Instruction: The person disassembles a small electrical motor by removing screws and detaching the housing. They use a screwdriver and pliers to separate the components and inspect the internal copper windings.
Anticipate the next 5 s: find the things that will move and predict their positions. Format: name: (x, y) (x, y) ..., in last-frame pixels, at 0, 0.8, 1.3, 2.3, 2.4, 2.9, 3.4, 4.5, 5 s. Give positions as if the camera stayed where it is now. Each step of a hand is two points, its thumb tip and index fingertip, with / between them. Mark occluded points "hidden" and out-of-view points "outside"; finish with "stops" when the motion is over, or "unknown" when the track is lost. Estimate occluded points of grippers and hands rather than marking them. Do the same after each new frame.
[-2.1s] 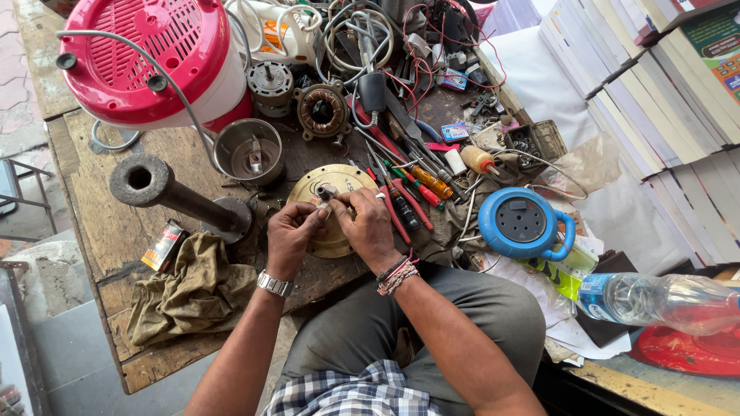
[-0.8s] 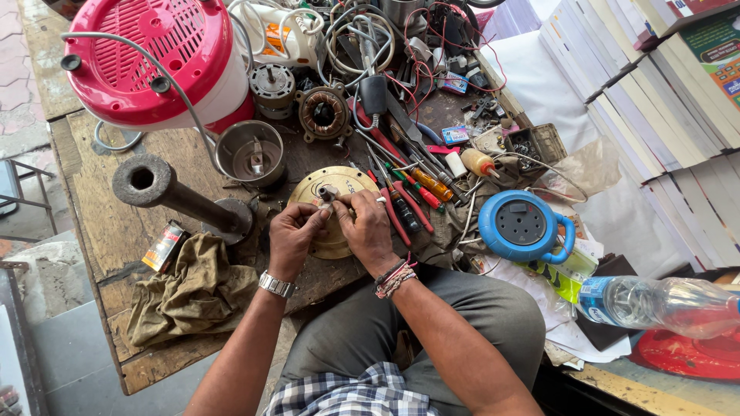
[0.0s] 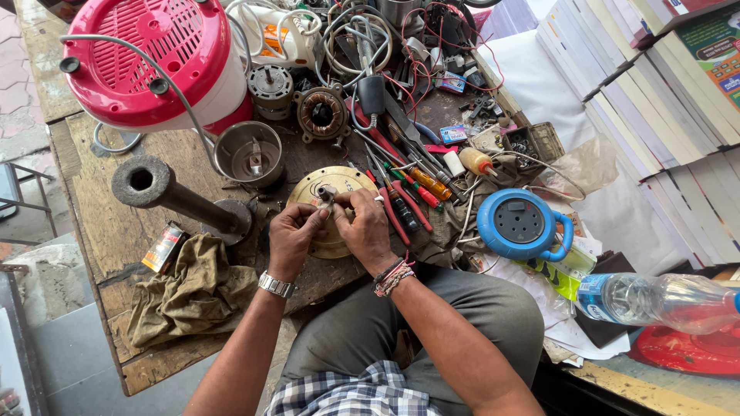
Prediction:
brass-coloured round motor housing: (332, 209) (332, 211) (336, 208) (333, 218) (333, 221) (341, 223) (339, 217) stops
small silvery-white piece with wires: (325, 207) (325, 210) (317, 245) hidden hidden hidden hidden hidden hidden
left hand: (322, 213)/(322, 212) (322, 219)/(321, 202) (313, 261)/(310, 245) (273, 226)/(264, 223) (272, 224)/(264, 222) (321, 240)/(324, 215) (336, 221)/(323, 210) (340, 212)/(320, 211) (325, 209)/(316, 205)
right hand: (335, 207)/(340, 201) (335, 209)/(342, 187) (320, 254)/(316, 233) (368, 234)/(367, 212) (369, 234)/(368, 213) (376, 230)/(376, 211) (373, 235)/(374, 215) (410, 217)/(420, 206) (393, 206)/(405, 187)

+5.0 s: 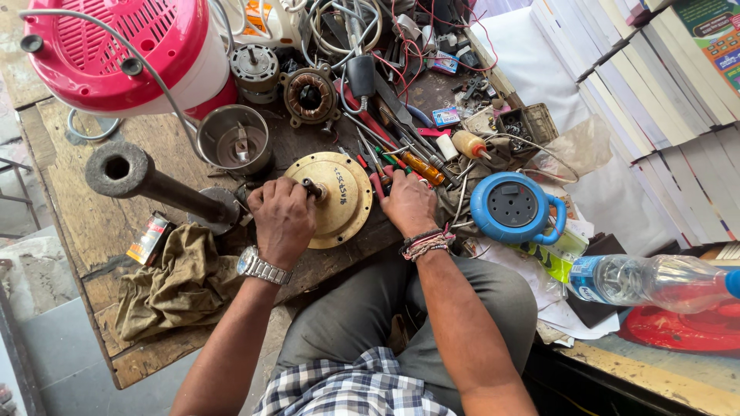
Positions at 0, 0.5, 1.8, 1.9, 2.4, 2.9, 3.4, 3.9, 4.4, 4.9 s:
red-handled pliers: (380, 178) (380, 175) (401, 151) (391, 148) (345, 225) (327, 228) (321, 224) stops
left hand: (312, 198)/(303, 193) (309, 201)/(296, 198) (298, 212)/(302, 219) (295, 210)/(300, 217) (291, 210)/(295, 218) (292, 213)/(297, 219) (291, 213)/(292, 216) (286, 211)/(290, 215) (294, 209)/(296, 211) (297, 212)/(299, 212)
right hand: (383, 192)/(394, 173) (388, 201)/(399, 179) (400, 209)/(408, 171) (392, 216)/(389, 177) (385, 264)/(378, 256) (356, 269)/(356, 258) (344, 264)/(348, 253) (339, 261)/(347, 253) (342, 256)/(350, 250) (336, 257)/(346, 243)

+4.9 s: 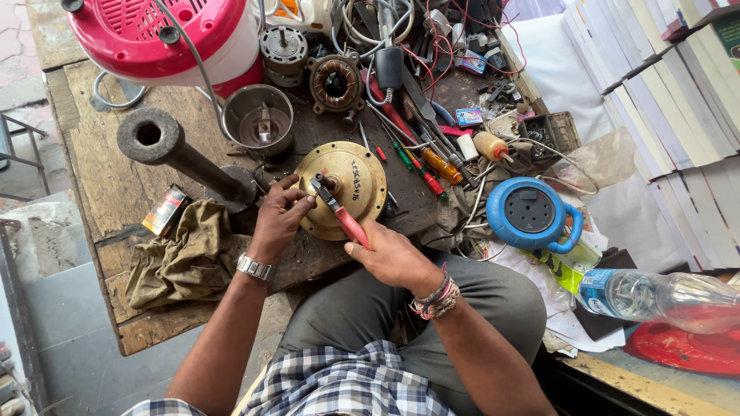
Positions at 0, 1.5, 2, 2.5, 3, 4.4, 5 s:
brass-coloured round motor housing: (340, 191) (360, 190) (360, 191) (365, 192) (366, 192) (349, 198) (349, 198)
red-handled pliers: (340, 211) (358, 221) (360, 218) (367, 220) (357, 221) (411, 172) (411, 172)
left hand: (312, 200)/(314, 200) (344, 187)/(339, 184) (344, 186)/(338, 185) (344, 190)/(338, 187) (333, 184)/(330, 186) (329, 232)/(337, 242) (302, 193)/(299, 189)
right hand: (349, 247)/(359, 235) (365, 262)/(347, 230) (362, 259)/(367, 250) (358, 240)/(353, 240) (370, 231)/(351, 250) (362, 242)/(357, 218) (359, 238)/(362, 229)

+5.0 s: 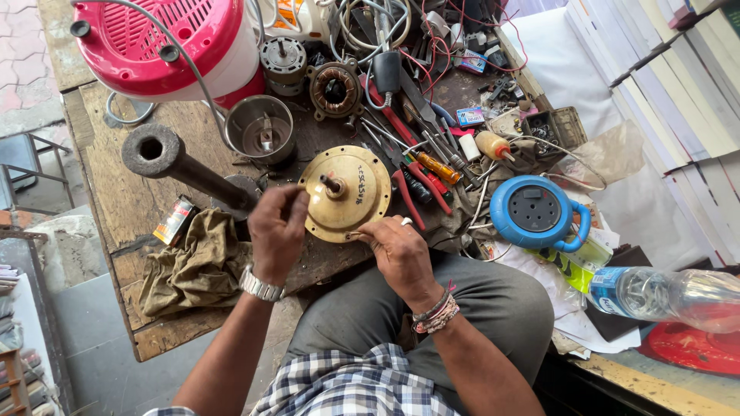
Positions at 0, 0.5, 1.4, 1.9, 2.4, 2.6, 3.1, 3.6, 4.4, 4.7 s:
small orange and black box: (175, 221) (175, 221) (175, 221) (175, 221) (175, 221) (175, 221) (175, 221) (186, 209) (352, 206) (362, 213)
steel mixer jar: (261, 129) (233, 124) stops
small silvery-white piece with wires: hidden hidden hidden hidden (359, 208) (376, 214) (370, 215) (380, 221) (398, 207) (383, 204)
left hand: (305, 194)/(302, 190) (266, 146)/(262, 126) (307, 126)/(306, 131) (305, 138)/(305, 139) (349, 196)/(351, 189) (364, 221)/(369, 212) (233, 228)/(225, 226) (204, 224)/(171, 207) (350, 229)/(338, 184) (357, 237)/(351, 193)
right hand: (361, 236)/(363, 228) (366, 232)/(365, 224) (368, 229)/(367, 220) (367, 231)/(366, 222) (367, 229)/(366, 218) (375, 226)/(380, 205) (375, 228)/(378, 222) (381, 222)/(386, 219) (395, 214)/(395, 207) (384, 207)/(387, 201)

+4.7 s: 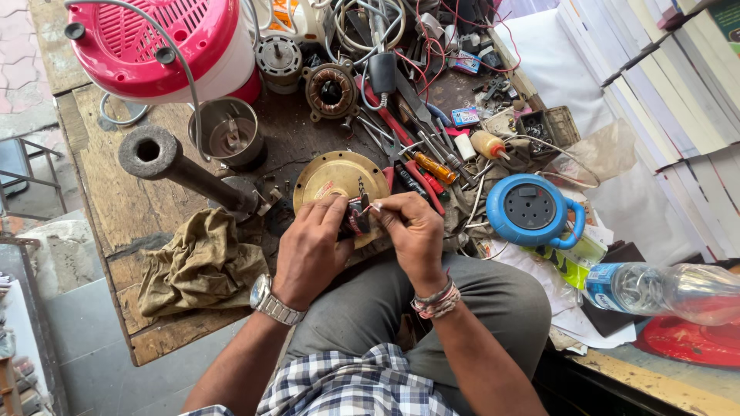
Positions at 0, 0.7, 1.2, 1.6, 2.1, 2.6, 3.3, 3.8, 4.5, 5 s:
small orange and black box: (354, 216) (351, 215) (350, 220) (258, 223) (176, 218) (180, 224) stops
left hand: (350, 240)/(342, 196) (350, 239)/(340, 197) (355, 240)/(343, 197) (261, 252)/(248, 228) (213, 234)/(189, 206) (305, 196)/(290, 179) (325, 204)/(301, 176) (354, 190)/(318, 157) (345, 168)/(330, 153) (344, 169)/(329, 155)
right hand: (375, 209)/(378, 204) (369, 229)/(364, 200) (361, 235)/(365, 216) (396, 217)/(393, 207) (386, 222)/(383, 210) (384, 211)/(394, 190) (390, 211)/(392, 191) (425, 193)/(426, 184) (435, 181)/(431, 168) (421, 192)/(435, 167)

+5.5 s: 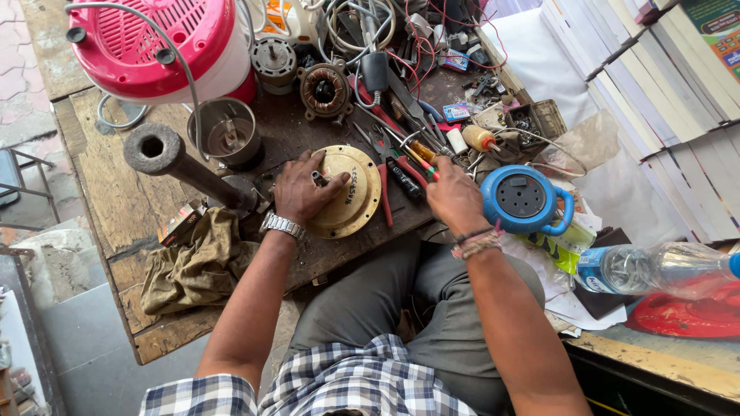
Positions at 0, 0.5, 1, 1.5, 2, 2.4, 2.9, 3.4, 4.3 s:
long screwdriver with red, green and yellow handle: (419, 159) (430, 172) (427, 168) (419, 246) (414, 287) (412, 286) (431, 255) (423, 281) (415, 281)
left hand: (346, 179)/(321, 153) (330, 206)/(322, 172) (327, 188)/(331, 173) (340, 176)/(336, 166) (339, 172)/(332, 166) (339, 170)/(330, 167) (343, 176)/(337, 170) (344, 175)/(338, 167) (340, 172)/(334, 163)
right hand: (436, 184)/(438, 162) (447, 200)/(454, 186) (443, 195)/(449, 180) (430, 280)/(441, 261) (428, 322)/(434, 304) (426, 325)/(431, 306) (449, 271)/(453, 265) (434, 308)/(437, 285) (438, 307)/(425, 291)

